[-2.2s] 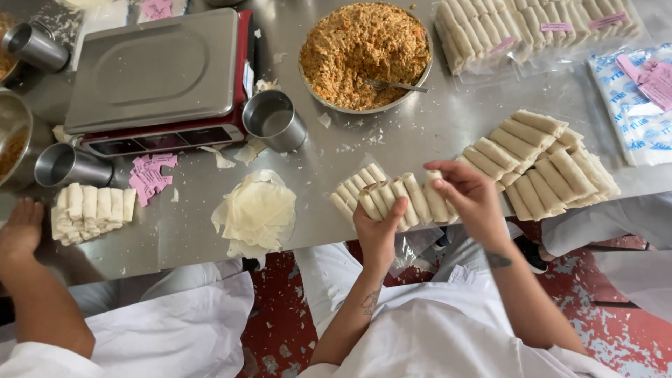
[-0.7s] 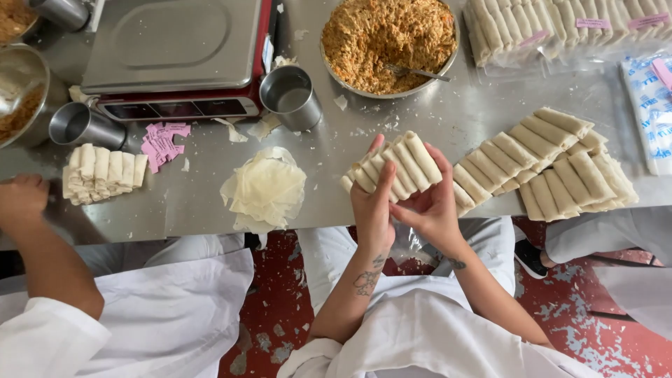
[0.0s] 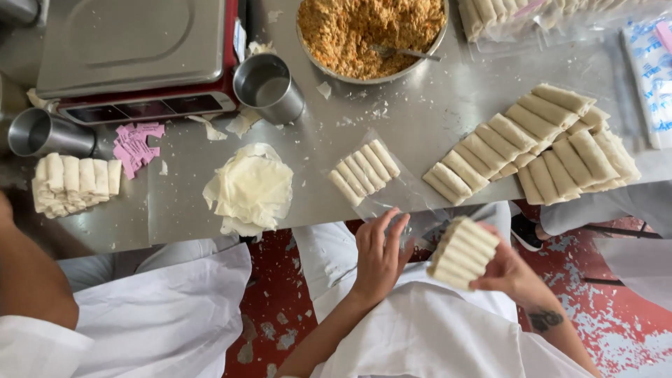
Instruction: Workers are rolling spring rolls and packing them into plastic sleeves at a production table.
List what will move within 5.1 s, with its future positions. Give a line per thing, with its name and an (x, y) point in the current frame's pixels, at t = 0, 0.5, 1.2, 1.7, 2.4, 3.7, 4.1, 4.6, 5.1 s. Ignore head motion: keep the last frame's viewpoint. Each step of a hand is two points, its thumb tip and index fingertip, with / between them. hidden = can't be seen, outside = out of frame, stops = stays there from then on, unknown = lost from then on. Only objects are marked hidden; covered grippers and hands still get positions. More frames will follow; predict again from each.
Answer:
bunch of spring rolls: (463, 253) (438, 240) (428, 224) (396, 200) (174, 55) (174, 55) (174, 55) (393, 197) (366, 203)
clear plastic sleeve of spring rolls: (382, 191) (383, 196) (383, 193) (378, 185) (157, 47) (157, 47) (157, 47) (380, 202) (356, 188)
left hand: (416, 238)/(409, 221) (409, 253)/(418, 247) (431, 236)/(435, 243) (426, 243)/(429, 244) (263, 183)/(257, 177) (235, 180)/(231, 176) (233, 191)/(236, 194) (232, 191)/(237, 195) (310, 219)/(303, 219)
right hand: (473, 288)/(470, 227) (437, 271)/(457, 222) (432, 259)/(453, 209) (396, 228)/(411, 187) (416, 214)/(405, 201) (214, 63)/(167, 1) (192, 54)/(157, 29) (390, 185)/(368, 150) (537, 186)/(550, 164)

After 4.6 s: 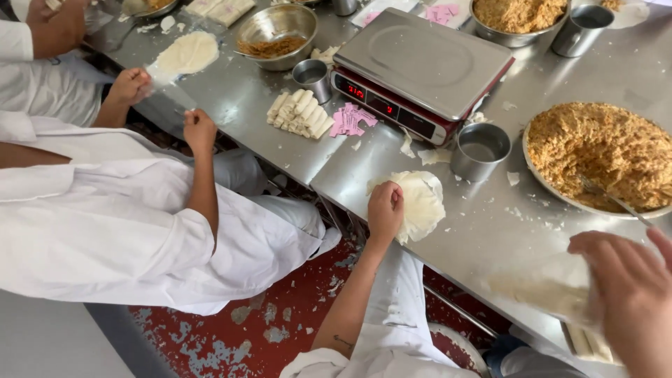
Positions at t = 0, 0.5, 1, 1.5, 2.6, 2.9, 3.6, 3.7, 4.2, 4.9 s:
bunch of spring rolls: (556, 299) (503, 285) (503, 285) (503, 285) (503, 285) (503, 285) outside outside outside outside
clear plastic sleeve of spring rolls: (541, 294) (505, 268) (505, 268) (505, 268) (505, 268) (505, 268) outside outside outside outside
left hand: (395, 195)/(398, 199) (455, 259)/(451, 255) (461, 273)/(458, 270) (481, 295)/(478, 289) (471, 315)/(486, 324) (469, 316)/(478, 323) (419, 275)/(414, 272) (416, 282)/(410, 277) (427, 281)/(422, 277) (440, 281)/(438, 276)
right hand: (561, 288)/(567, 249) outside outside outside (526, 323)/(543, 346) (504, 321)/(505, 294) unknown

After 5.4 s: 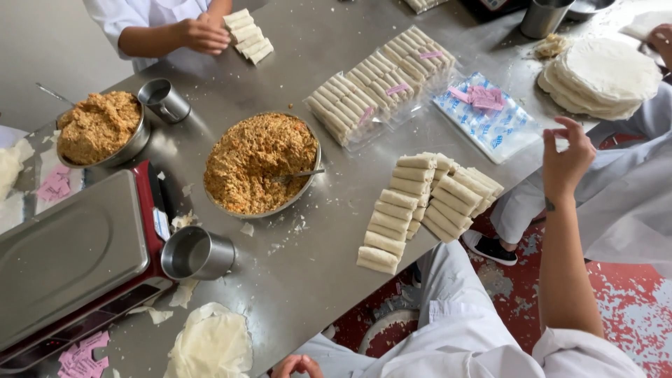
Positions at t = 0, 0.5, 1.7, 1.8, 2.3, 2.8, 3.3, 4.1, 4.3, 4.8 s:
clear plastic sleeve: (546, 139) (350, 295) (360, 313) (353, 308) (317, 283) (295, 285) stops
bunch of spring rolls: hidden hidden hidden hidden hidden (362, 267) (325, 280) (331, 280) (333, 274) (328, 279)
left hand: (300, 354)/(297, 356) (372, 338)/(361, 328) (323, 325)/(335, 338) (307, 324)/(321, 330) (294, 273)/(284, 257) (369, 270)/(366, 254) (331, 276)/(337, 268) (322, 274)/(323, 258) (333, 267)/(326, 255) (328, 271)/(321, 258)
right hand: (548, 127)/(557, 116) outside/(378, 363) (380, 280)/(393, 294) (386, 274)/(393, 289) (383, 239)/(375, 238) (372, 226)/(373, 211) (409, 189)/(411, 181) (375, 223)/(365, 211) (388, 207)/(385, 202) (392, 203)/(397, 195)

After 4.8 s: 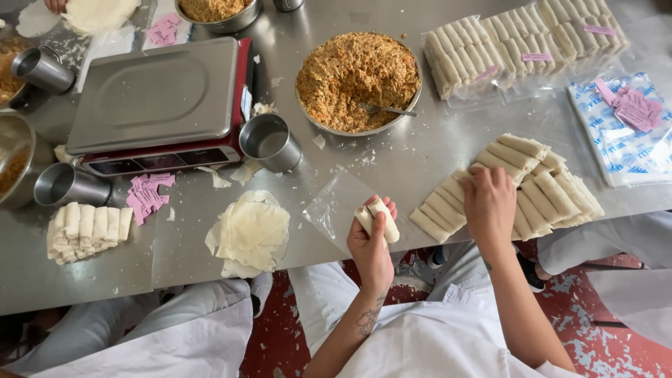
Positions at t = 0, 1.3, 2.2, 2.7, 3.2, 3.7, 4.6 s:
bunch of spring rolls: (377, 220) (389, 221) (395, 217) (387, 223) (392, 222) (390, 228) (402, 224)
left hand: (381, 213)/(378, 199) (398, 215)/(392, 207) (408, 216)/(397, 203) (394, 216)/(387, 207) (404, 219)/(390, 207) (398, 229)/(387, 221) (411, 225)/(399, 215)
right hand: (467, 179)/(476, 173) (482, 186)/(483, 178) (413, 225)/(405, 186) (451, 198)/(454, 190) (413, 217)/(404, 185) (439, 198)/(438, 187) (428, 220)/(418, 186)

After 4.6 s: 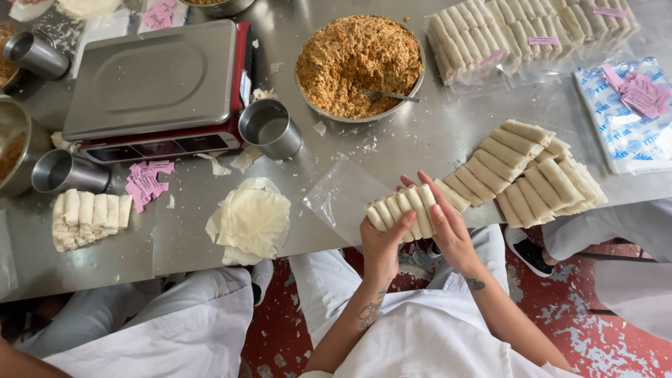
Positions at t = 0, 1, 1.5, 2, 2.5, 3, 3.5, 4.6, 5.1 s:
clear plastic sleeve: (351, 203) (351, 203) (351, 203) (359, 200) (350, 205) (352, 205) (352, 205) (358, 210) (367, 201)
bunch of spring rolls: (404, 211) (403, 187) (458, 187) (432, 260) (420, 269) (414, 265) (412, 250) (386, 231) (385, 220)
left hand: (413, 212)/(401, 201) (391, 186)/(380, 159) (405, 236)/(384, 202) (394, 251)/(396, 231) (372, 253)/(378, 245) (379, 250)/(385, 240) (379, 252)/(391, 240) (410, 251)/(413, 248) (415, 258)/(420, 244)
right hand: (431, 206)/(420, 172) (394, 219)/(430, 168) (449, 220)/(483, 168) (448, 299)/(437, 240) (436, 301)/(424, 245) (430, 293)/(422, 237) (416, 278)/(425, 223) (397, 262)/(408, 217) (402, 240)/(408, 206)

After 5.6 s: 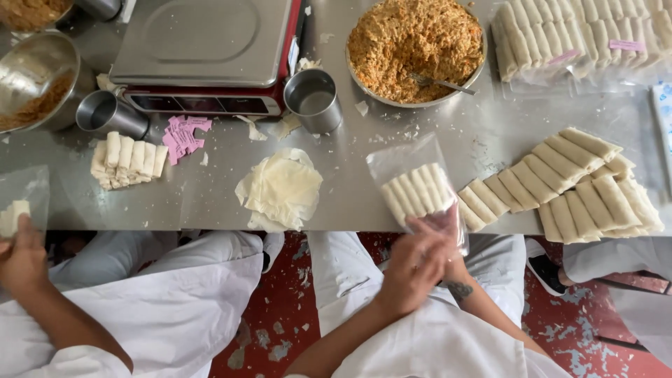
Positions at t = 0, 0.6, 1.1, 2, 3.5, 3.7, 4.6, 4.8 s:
clear plastic sleeve: (417, 191) (399, 201) (400, 196) (392, 200) stops
bunch of spring rolls: (418, 192) (379, 182) (388, 179) (380, 183) stops
small bunch of spring rolls: hidden hidden hidden (462, 196) (428, 180) (427, 186) (431, 199) (437, 199)
left hand: (440, 258)/(449, 247) (410, 244)/(410, 235) (389, 196)/(385, 175) (418, 229)/(421, 207) (435, 178)/(449, 172) (430, 176)/(444, 176) (425, 190)/(433, 174) (441, 195)/(440, 178)
right hand: (416, 221)/(450, 187) (378, 209)/(400, 165) (394, 227)/(391, 216) (456, 209)/(455, 197) (579, 144)/(588, 137) (638, 151)/(637, 147) (541, 148)/(558, 138) (538, 155)/(559, 147)

